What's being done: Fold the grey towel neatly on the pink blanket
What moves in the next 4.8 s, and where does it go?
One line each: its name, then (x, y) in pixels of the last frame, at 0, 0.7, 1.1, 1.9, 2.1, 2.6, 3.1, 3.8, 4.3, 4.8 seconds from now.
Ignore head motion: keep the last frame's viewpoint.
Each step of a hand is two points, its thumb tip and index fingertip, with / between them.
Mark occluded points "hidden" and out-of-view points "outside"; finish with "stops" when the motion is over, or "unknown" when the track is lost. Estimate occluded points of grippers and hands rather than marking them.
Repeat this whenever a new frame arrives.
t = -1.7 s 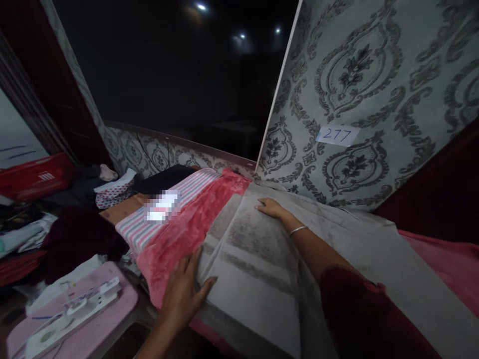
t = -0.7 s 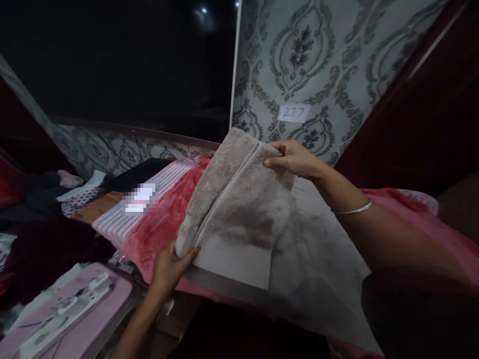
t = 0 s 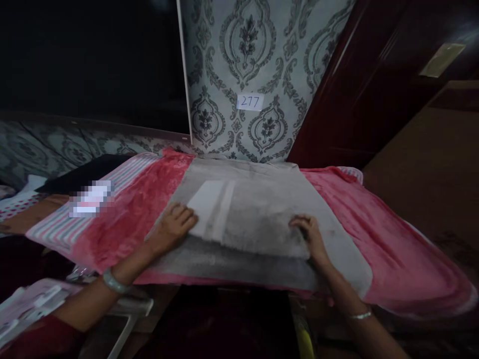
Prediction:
left hand: (188, 220)/(198, 220) (203, 199)/(199, 201) (212, 189)/(208, 177) (225, 186)/(225, 179) (229, 193)/(228, 186) (229, 192)/(228, 185) (226, 215)/(228, 201) (226, 226)/(227, 210) (224, 227)/(227, 211) unknown
right hand: (298, 226)/(293, 222) (287, 211)/(291, 206) (281, 208)/(288, 196) (243, 192)/(242, 179) (231, 196)/(230, 187) (269, 200)/(277, 192) (229, 226)/(233, 210) (275, 228)/(278, 213) (228, 192)/(232, 183) (267, 194)/(272, 188)

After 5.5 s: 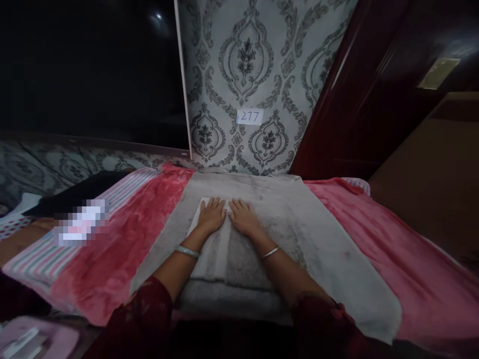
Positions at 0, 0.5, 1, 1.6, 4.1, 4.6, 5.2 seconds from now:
folded grey towel with pale stripes: (242, 242) (242, 242) (242, 242) (242, 242) (242, 241) (234, 240) (232, 239)
left hand: (225, 211)/(225, 202) (227, 210)/(226, 202) (226, 244)/(227, 228) (225, 251)/(226, 232) (205, 222)/(204, 216) (195, 225)/(194, 220) (219, 202)/(218, 190)
right hand: (229, 213)/(229, 203) (283, 222)/(285, 211) (235, 255)/(235, 234) (289, 271)/(294, 249) (286, 226)/(282, 216) (271, 223)/(269, 217) (240, 203)/(239, 192)

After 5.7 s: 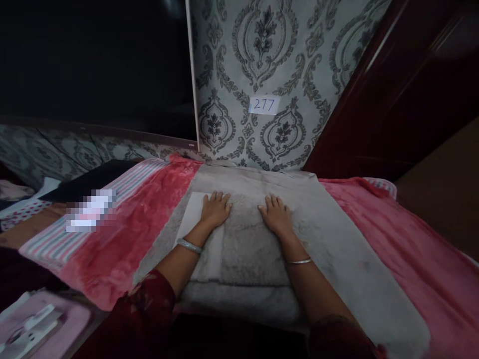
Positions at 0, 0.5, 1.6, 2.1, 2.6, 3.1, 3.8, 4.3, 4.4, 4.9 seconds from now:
right hand: (259, 206)/(265, 198) (278, 221)/(284, 209) (291, 258)/(289, 240) (234, 208)/(237, 196) (234, 209)/(237, 198) (256, 206)/(261, 197) (257, 250)/(257, 232) (289, 270)/(292, 249) (292, 272)/(296, 249) (285, 219)/(285, 217)

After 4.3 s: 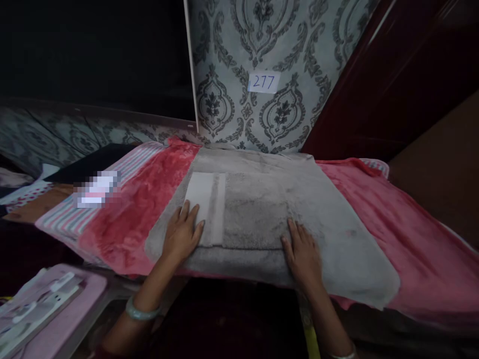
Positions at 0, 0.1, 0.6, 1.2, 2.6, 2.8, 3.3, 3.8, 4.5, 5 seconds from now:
left hand: (202, 222)/(197, 207) (197, 223)/(192, 207) (191, 193)/(186, 189) (195, 193)/(197, 192) (193, 200)/(195, 191) (192, 199)/(195, 191) (193, 197)/(195, 193) (195, 197)/(196, 193) (196, 197)/(196, 192) (222, 182)/(223, 173)
right hand: (283, 237)/(287, 221) (285, 238)/(290, 221) (281, 196)/(281, 195) (279, 195)/(281, 187) (277, 200)/(279, 185) (278, 201)/(278, 186) (291, 192)/(279, 189) unknown

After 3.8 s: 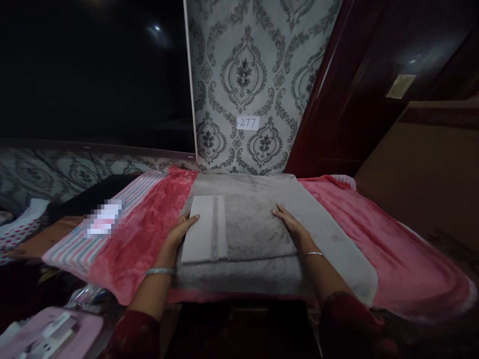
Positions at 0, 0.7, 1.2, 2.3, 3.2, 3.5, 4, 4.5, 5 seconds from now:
left hand: (202, 217)/(201, 214) (202, 217)/(200, 213) (223, 202)/(222, 194) (225, 203)/(224, 196) (211, 224)/(210, 213) (209, 226)/(206, 216) (200, 225)/(193, 214) (190, 228)/(191, 215) (190, 236)/(199, 223)

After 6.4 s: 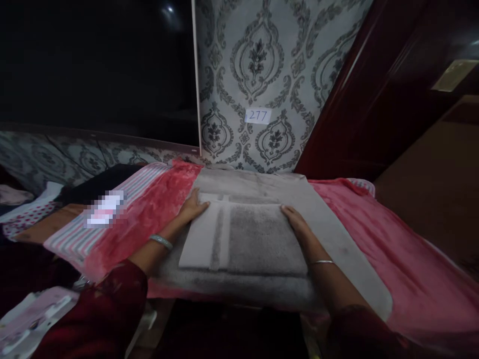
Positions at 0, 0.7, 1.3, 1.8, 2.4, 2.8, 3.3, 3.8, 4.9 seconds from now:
left hand: (211, 203)/(204, 198) (205, 200)/(204, 201) (239, 220)/(239, 207) (232, 213)/(230, 202) (232, 209)/(231, 199) (232, 209)/(230, 199) (232, 207)/(231, 198) (232, 207)/(231, 198) (224, 246)/(224, 228)
right hand: (280, 206)/(278, 209) (281, 209)/(279, 206) (259, 219)/(263, 206) (268, 216)/(273, 206) (239, 215)/(239, 203) (268, 203)/(273, 198) (232, 233)/(234, 216) (289, 242)/(291, 227) (298, 261)/(299, 242)

